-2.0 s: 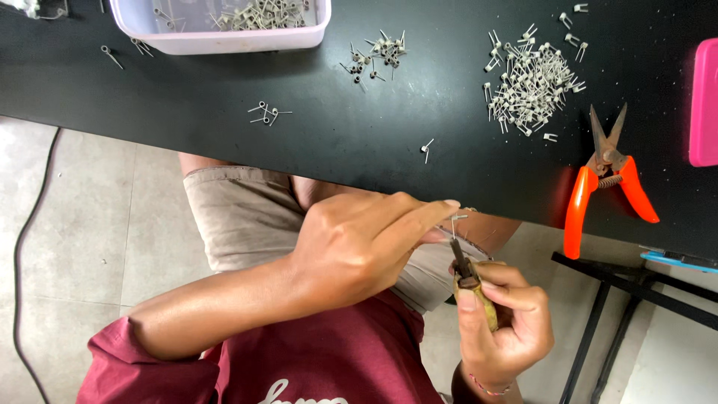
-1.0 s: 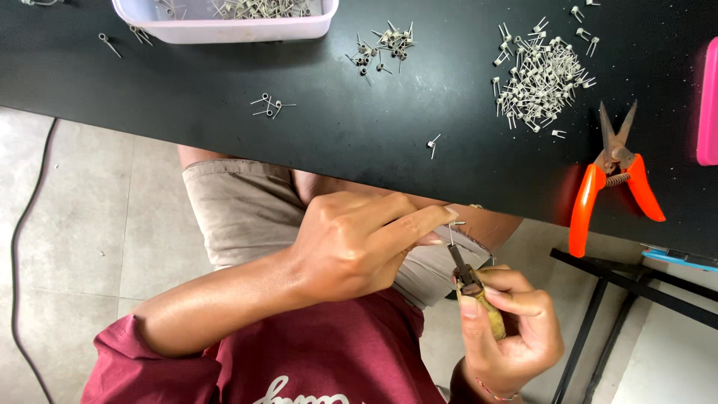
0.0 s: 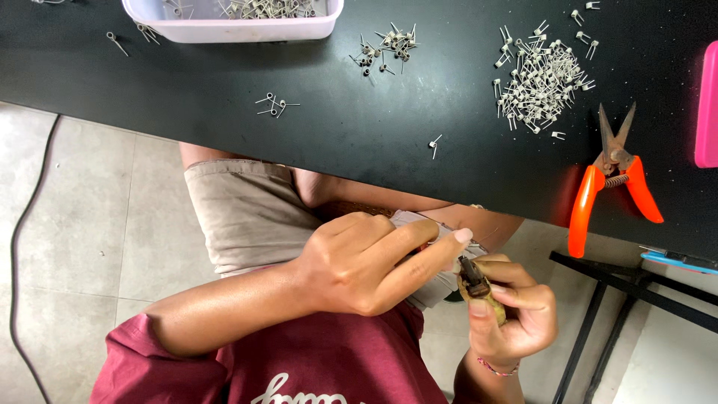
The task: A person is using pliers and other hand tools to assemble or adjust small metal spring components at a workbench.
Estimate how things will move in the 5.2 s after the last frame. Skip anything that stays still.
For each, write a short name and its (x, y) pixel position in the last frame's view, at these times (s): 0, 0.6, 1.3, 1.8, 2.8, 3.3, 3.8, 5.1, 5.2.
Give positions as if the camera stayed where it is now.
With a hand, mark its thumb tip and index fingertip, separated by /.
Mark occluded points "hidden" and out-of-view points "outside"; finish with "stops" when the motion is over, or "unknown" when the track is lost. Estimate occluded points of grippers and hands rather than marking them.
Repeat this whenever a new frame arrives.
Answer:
yellow-handled pliers: (478, 290) (479, 282) (474, 279) (473, 280) (474, 284) (479, 300) (481, 303) (463, 341) (461, 341)
small red and black screwdriver: (430, 244) (424, 239) (415, 236) (416, 234) (414, 238) (410, 243) (426, 245) (393, 299) (391, 298)
small metal coil spring: (468, 245) (464, 239) (459, 235) (458, 233) (459, 239) (463, 248) (464, 249) (428, 325) (428, 324)
left hand: (445, 255)/(462, 239) (444, 252)/(448, 216) (440, 232)/(452, 237) (429, 233)/(452, 223) (442, 235)/(466, 228) (453, 247)/(454, 240) (434, 237)/(452, 242) (426, 302)/(425, 315) (426, 302)/(424, 313)
right hand: (477, 304)/(500, 297) (478, 288)/(502, 290) (472, 289)/(495, 288) (471, 292)/(494, 289) (473, 297)/(495, 293) (477, 310)/(500, 308) (488, 314)/(501, 309) (466, 359)/(477, 342) (465, 355)/(481, 342)

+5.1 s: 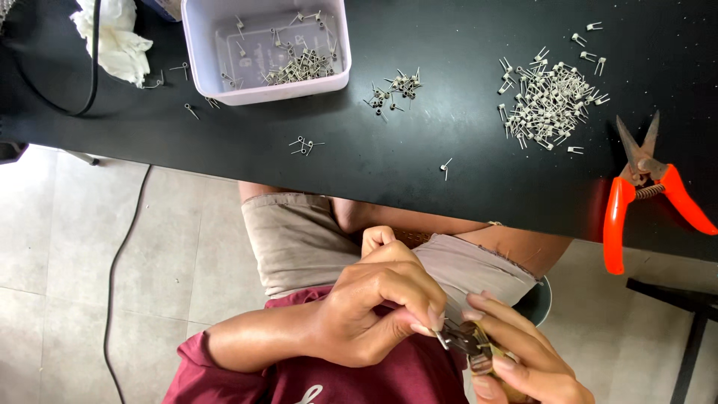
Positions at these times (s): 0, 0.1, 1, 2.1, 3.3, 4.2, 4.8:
yellow-handled pliers: (480, 357) (478, 355) (490, 335) (449, 322) (441, 308) (457, 324) (455, 394)
small red and black screwdriver: (398, 307) (397, 307) (405, 300) (404, 281) (413, 272) (409, 286) (412, 320)
small metal coil spring: (439, 336) (438, 335) (443, 337) (465, 303) (477, 280) (478, 315) hidden
left hand: (428, 310)/(428, 322) (428, 310)/(428, 321) (432, 323)/(440, 327) (443, 292)/(435, 302) (448, 268)/(446, 279) (439, 298)/(432, 306) (425, 369)/(440, 353)
right hand: (485, 375)/(493, 357) (482, 371)/(495, 356) (502, 363)/(510, 341) (488, 351)/(502, 340) (484, 344)/(508, 339) (502, 354)/(513, 343) outside

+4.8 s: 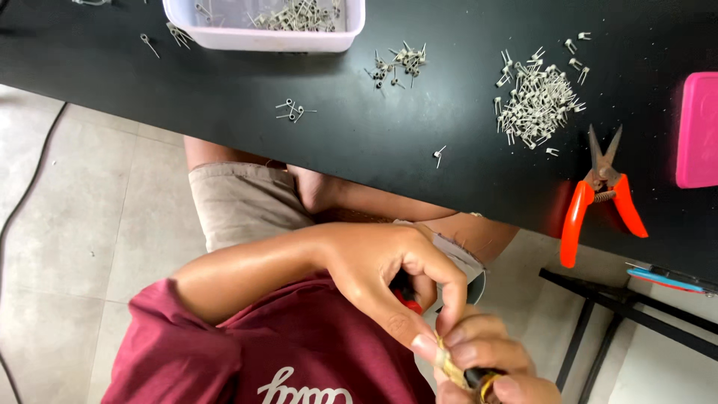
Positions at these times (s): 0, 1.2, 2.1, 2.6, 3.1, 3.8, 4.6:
yellow-handled pliers: (473, 379) (490, 377) (483, 370) (483, 364) (447, 278) (431, 278) (431, 278)
small red and black screwdriver: (411, 303) (414, 291) (427, 294) (427, 297) (396, 310) (432, 265) (490, 196)
orange-handled snips: (601, 185) (601, 185) (601, 185) (601, 185) (601, 185) (605, 183) (516, 245)
small metal coil spring: hidden hidden hidden hidden (451, 335) (480, 292) (550, 201)
left hand: (429, 353)/(436, 336) (434, 330)/(455, 336) (443, 337)/(464, 330) (447, 325)/(460, 329) (439, 327)/(447, 323) (477, 289)/(481, 279) (538, 193)/(541, 198)
right hand: (449, 386)/(500, 391) (464, 361)/(497, 361) (446, 350)/(482, 350) (430, 355)/(482, 348) (430, 276)/(436, 258) (588, 204)/(632, 179) (515, 285)/(545, 235)

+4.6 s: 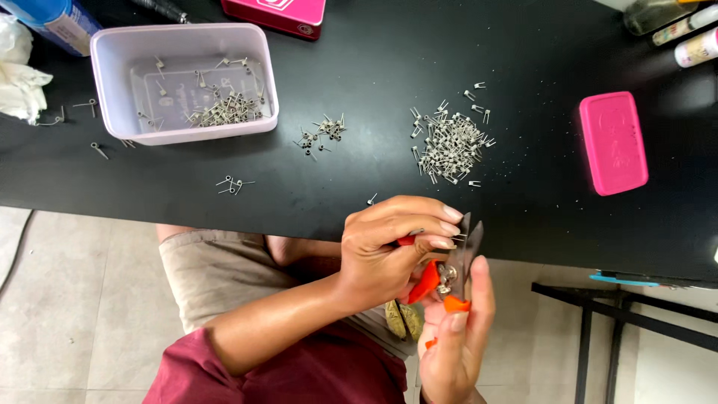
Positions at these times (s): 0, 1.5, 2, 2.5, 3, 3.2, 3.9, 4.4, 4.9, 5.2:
small red and black screwdriver: (406, 240) (383, 228) (340, 285) (353, 317) (351, 320) (350, 318) (338, 316) (321, 303) (347, 306) (351, 305)
orange-handled snips: (453, 276) (528, 209) (528, 202) stops
small metal coil spring: (459, 237) hidden (393, 215) (393, 215) (408, 189) hidden hidden hidden hidden hidden
small metal coil spring: (370, 201) (370, 201) (370, 201) (370, 201) (370, 201) (370, 201) (364, 206) (395, 275) (407, 297) (403, 298)
left hand: (444, 233)/(448, 236) (364, 222)/(383, 222) (364, 267)/(377, 256) (367, 312)/(390, 308) (364, 314)/(388, 311) (365, 314)/(386, 310) (355, 310)/(373, 308) (364, 299)/(358, 278) (349, 294)/(383, 293) (356, 274)/(383, 290)
right hand: (456, 314)/(478, 263) (506, 214)/(551, 180) (426, 242)/(419, 229) (409, 240)/(399, 231) (408, 228)/(403, 203) (454, 205)/(451, 182) (367, 210)/(358, 187) (399, 280)/(395, 267) (404, 305)/(407, 292) (409, 301)/(403, 292)

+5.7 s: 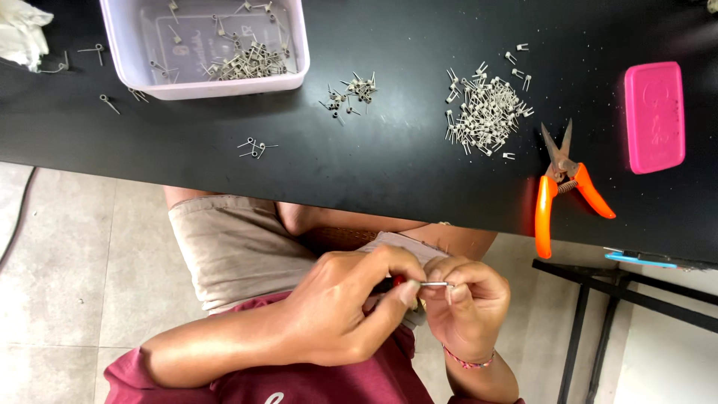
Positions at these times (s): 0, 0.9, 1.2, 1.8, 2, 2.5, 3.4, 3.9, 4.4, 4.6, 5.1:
yellow-handled pliers: (415, 288) (415, 288) (407, 285) (454, 292) (450, 283) (446, 279) (451, 287) stops
small red and black screwdriver: (401, 283) (395, 260) (398, 251) (390, 246) (382, 242) (379, 241) (374, 245) (381, 252) (380, 253) (381, 254) (394, 231)
small metal coil spring: (450, 285) (441, 261) (442, 251) (434, 239) (431, 231) (430, 231) (424, 238) (426, 244) (425, 241) (428, 243) (431, 226)
left hand: (409, 287)/(417, 278) (431, 263)/(440, 253) (433, 242)/(434, 258) (430, 240)/(432, 240) (424, 234)/(427, 232) (421, 233)/(427, 230) (411, 239)/(413, 239) (412, 245)/(424, 242) (410, 244)/(420, 243) (413, 244)/(420, 245) (409, 221)/(423, 214)
right hand: (454, 287)/(446, 287) (445, 274)/(455, 244) (396, 289)/(413, 268) (463, 305)/(470, 286) (455, 291)/(466, 284) (448, 291)/(461, 291) (461, 295)/(469, 287) (451, 302)/(464, 296) (449, 301)/(460, 294) (443, 302)/(463, 299) (443, 296)/(463, 302)

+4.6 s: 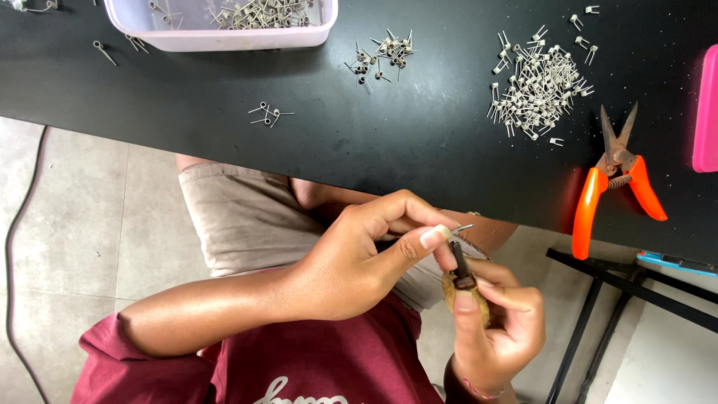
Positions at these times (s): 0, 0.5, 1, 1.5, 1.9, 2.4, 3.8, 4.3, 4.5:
yellow-handled pliers: (466, 286) (469, 284) (467, 289) (471, 290) (475, 299) (473, 301) (481, 300) stops
small red and black screwdriver: (402, 244) (419, 218) (419, 221) (419, 220) (415, 248) (416, 238) (428, 245) (421, 242) (429, 246)
small metal coil spring: (453, 232) (459, 213) (458, 217) (451, 216) (459, 249) (458, 239) (467, 244) (462, 241) (468, 244)
left hand: (441, 236)/(447, 237) (437, 208)/(454, 201) (450, 224)/(452, 202) (421, 210)/(446, 207) (439, 244)/(459, 258) (433, 240)/(452, 228) (462, 262)/(457, 240) (443, 235)/(463, 250) (453, 257)/(468, 245)
right hand: (463, 297)/(485, 296) (464, 291)/(485, 298) (463, 296)/(488, 301) (466, 296)/(486, 302) (477, 304)/(499, 303) (471, 307)/(496, 305) (478, 298)/(500, 297) (473, 299)/(498, 302) (479, 301)/(501, 304)

